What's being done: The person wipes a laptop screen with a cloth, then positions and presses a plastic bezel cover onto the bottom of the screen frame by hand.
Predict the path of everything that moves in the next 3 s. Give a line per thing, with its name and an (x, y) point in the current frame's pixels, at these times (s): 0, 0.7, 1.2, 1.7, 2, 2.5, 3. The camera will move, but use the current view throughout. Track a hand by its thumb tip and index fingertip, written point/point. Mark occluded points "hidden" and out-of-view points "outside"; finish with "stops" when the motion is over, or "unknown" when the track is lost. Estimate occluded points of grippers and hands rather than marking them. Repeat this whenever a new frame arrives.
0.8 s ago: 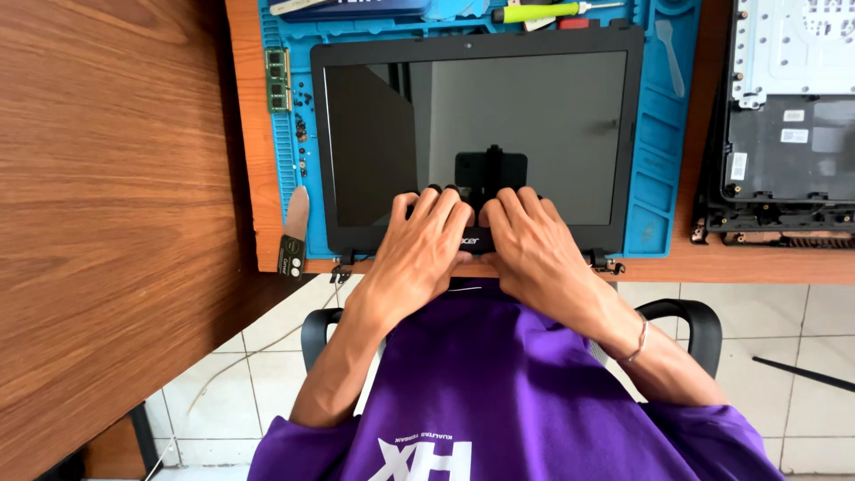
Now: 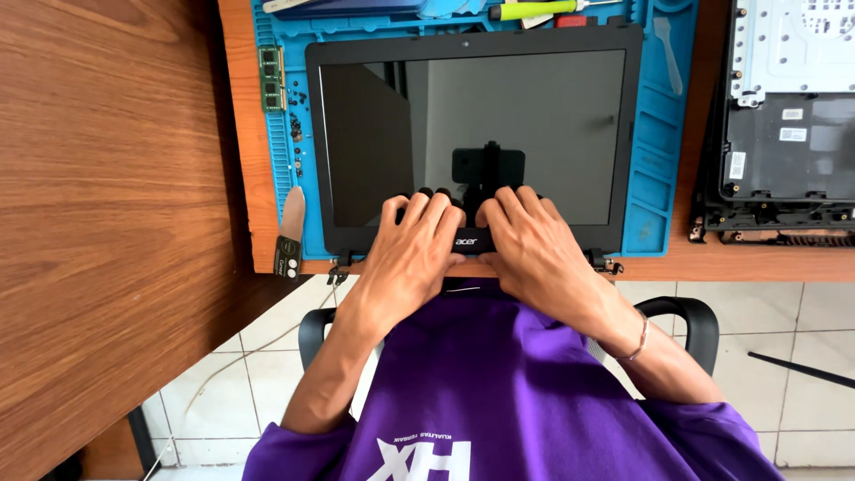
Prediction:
left hand: (466, 254)/(455, 226) (433, 254)/(423, 230) (409, 255)/(403, 224) (406, 250)/(400, 224) (404, 252)/(392, 226) (399, 248)/(396, 223) (402, 252)/(400, 223)
right hand: (490, 260)/(485, 225) (480, 260)/(481, 226) (442, 259)/(445, 226) (441, 258)/(445, 226) (441, 259)/(445, 227) (418, 256)/(415, 219) (409, 255)/(413, 219)

